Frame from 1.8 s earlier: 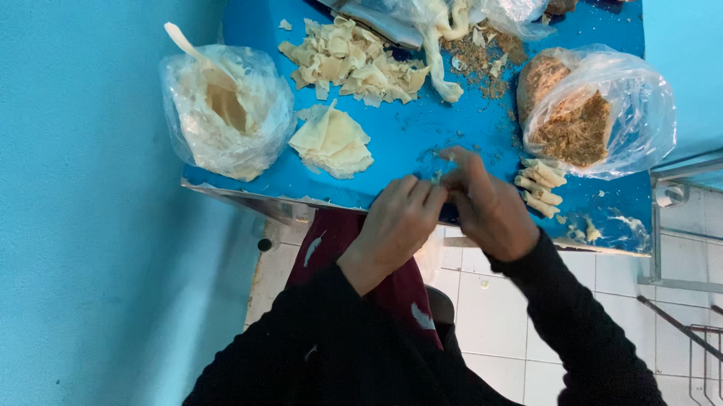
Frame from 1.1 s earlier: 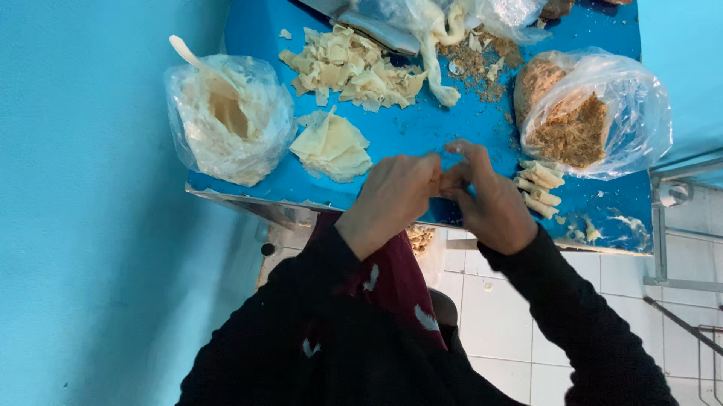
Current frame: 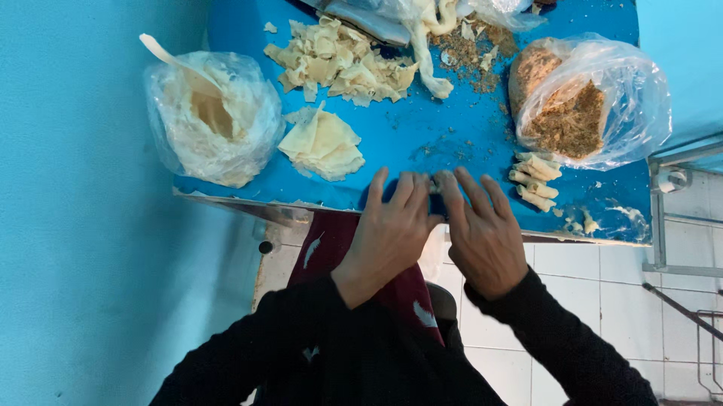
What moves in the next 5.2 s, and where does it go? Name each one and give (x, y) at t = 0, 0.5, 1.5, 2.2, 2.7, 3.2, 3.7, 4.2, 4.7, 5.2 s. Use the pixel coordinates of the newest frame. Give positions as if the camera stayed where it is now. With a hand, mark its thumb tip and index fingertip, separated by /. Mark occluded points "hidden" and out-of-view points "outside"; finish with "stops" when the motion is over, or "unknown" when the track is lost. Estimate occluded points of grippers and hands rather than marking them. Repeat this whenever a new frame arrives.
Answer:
small filled pastry roll: (435, 186) (428, 180) hidden hidden (506, 195) stops
thin pale pastry wrapper: hidden hidden (402, 171) (455, 182) (434, 180) (434, 180) (434, 180) (422, 196) (416, 193) (416, 197)
left hand: (438, 221)/(425, 183) (329, 140)/(317, 112) (389, 142)/(394, 147) (370, 138)/(370, 119) (417, 214)/(414, 204) (394, 192)/(393, 182) (403, 220)/(407, 201) (398, 217)/(401, 211) (401, 218)/(396, 216) (402, 216)/(413, 205)
right hand: (464, 219)/(445, 176) (431, 184)/(440, 138) (470, 189)/(523, 128) (463, 174)/(495, 121) (581, 235)/(608, 200) (628, 258)/(583, 231) (633, 249)/(609, 230) (464, 196)/(423, 179) (450, 177)/(414, 161) (451, 186)/(411, 172)

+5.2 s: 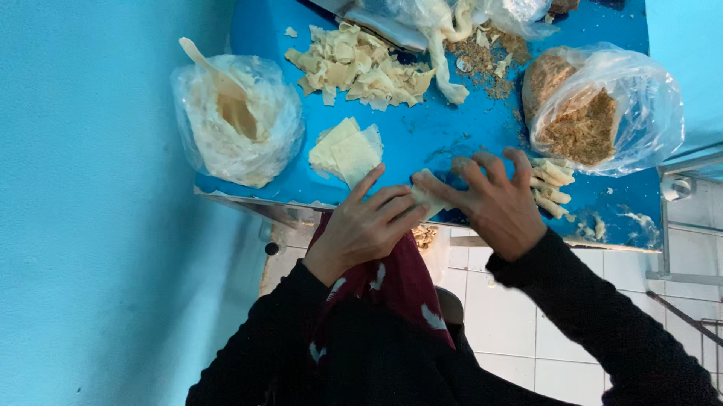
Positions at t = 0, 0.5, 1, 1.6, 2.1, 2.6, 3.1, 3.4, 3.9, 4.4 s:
left hand: (412, 219)/(422, 208) (412, 219)/(420, 208) (404, 217)/(404, 210) (401, 218)/(404, 208) (404, 221)/(405, 211) (410, 220)/(404, 215) (413, 219)/(407, 215) (410, 218)/(404, 217) (413, 220)/(419, 206) (415, 225)/(426, 205)
right hand: (460, 190)/(421, 176) (472, 190)/(436, 168) (563, 189)/(532, 166) (585, 143)/(602, 116) (560, 141)/(571, 109) (553, 138)/(577, 104) (428, 205)/(427, 179) (445, 205)/(439, 175) (462, 202)/(463, 169) (459, 206)/(459, 169)

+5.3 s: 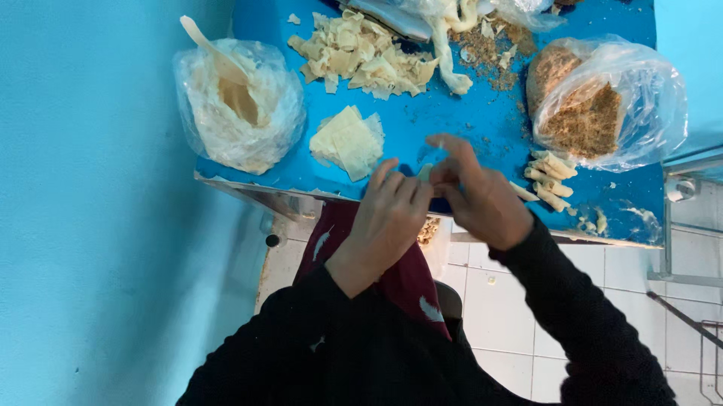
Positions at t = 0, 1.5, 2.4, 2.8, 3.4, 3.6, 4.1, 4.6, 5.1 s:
thin pale pastry wrapper: hidden hidden hidden (386, 121) (444, 184) (449, 182) (432, 180) (420, 189) (420, 189)
left hand: (420, 197)/(423, 188) (415, 215)/(415, 200) (370, 129)/(364, 126) (377, 122)/(370, 112) (447, 190)/(447, 169) (443, 178)/(448, 167) (393, 194)/(423, 178) (384, 217)/(393, 205) (392, 217)/(404, 201)
right hand: (442, 189)/(435, 141) (449, 203)/(447, 178) (424, 176)/(435, 131) (561, 186)/(620, 144) (456, 189)/(495, 133) (461, 191)/(495, 139) (516, 215)/(531, 179) (687, 280)/(647, 240) (673, 259)/(659, 248)

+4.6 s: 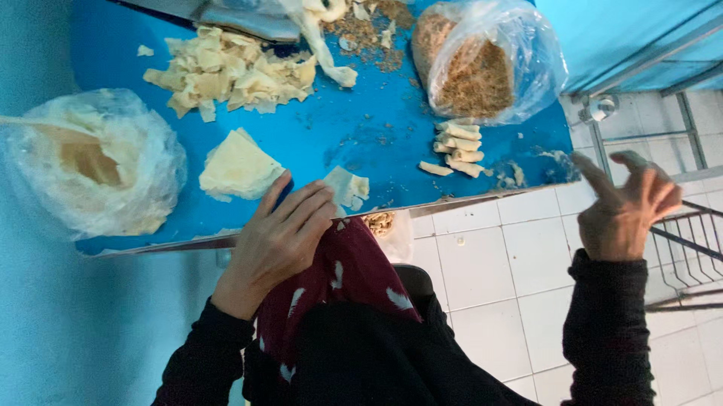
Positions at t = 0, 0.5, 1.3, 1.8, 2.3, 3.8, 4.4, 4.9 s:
thin pale pastry wrapper: (345, 188) (345, 188) (363, 185) (361, 189) (357, 191) (336, 197) stops
ragged pastry wrapper scrap: hidden hidden hidden hidden hidden (308, 66) (300, 60) (288, 71)
left hand: (326, 223)/(331, 208) (334, 220)/(340, 201) (366, 214)/(375, 190) (370, 228)/(380, 202) (369, 221)/(377, 200) (348, 210)/(353, 192) (312, 77)/(296, 67) (283, 67)/(290, 52)
right hand: (618, 196)/(576, 169) (603, 179)/(589, 173) (431, 178)/(398, 149) (403, 174)/(358, 166) (401, 165)/(359, 157) (314, 56)/(299, 3) (314, 29)/outside (314, 43)/outside

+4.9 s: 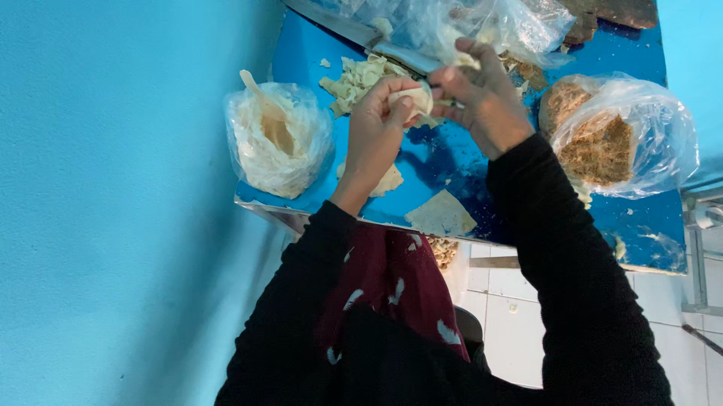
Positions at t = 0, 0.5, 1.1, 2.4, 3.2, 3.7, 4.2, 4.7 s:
ragged pastry wrapper scrap: (411, 101) (422, 101) (366, 55) hidden hidden hidden hidden hidden
small strip of pastry wrapper: hidden hidden (438, 75) (468, 139) hidden hidden hidden hidden
left hand: (410, 97)/(419, 87) (408, 84)/(414, 73) (356, 58)/(352, 38) (375, 80)/(393, 52) (427, 233)/(430, 232) (415, 237)/(424, 226) stops
right hand: (443, 84)/(458, 47) (449, 89)/(455, 46) (430, 91)/(454, 34) (489, 136)/(509, 72) (447, 214)/(463, 146) (641, 152)/(659, 131) (577, 142)/(579, 123) (599, 155)/(597, 141)

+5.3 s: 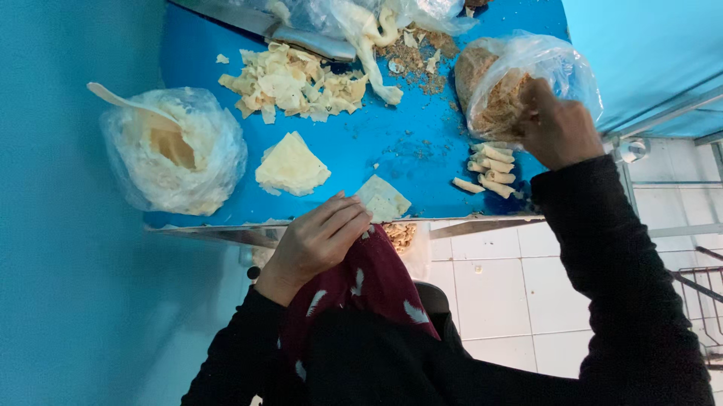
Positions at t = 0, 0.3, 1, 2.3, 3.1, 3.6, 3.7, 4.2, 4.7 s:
left hand: (364, 225)/(368, 215) (361, 223)/(368, 214) (363, 209)/(350, 203) (372, 217)/(372, 201) (375, 225)/(374, 201) stops
right hand: (528, 115)/(531, 99) (531, 115)/(540, 91) (394, 195)/(398, 169) (427, 194)/(420, 169) (416, 218)/(421, 175) (413, 207)/(418, 173) (412, 206)/(417, 176) (409, 212)/(418, 179) (417, 207)/(410, 183)

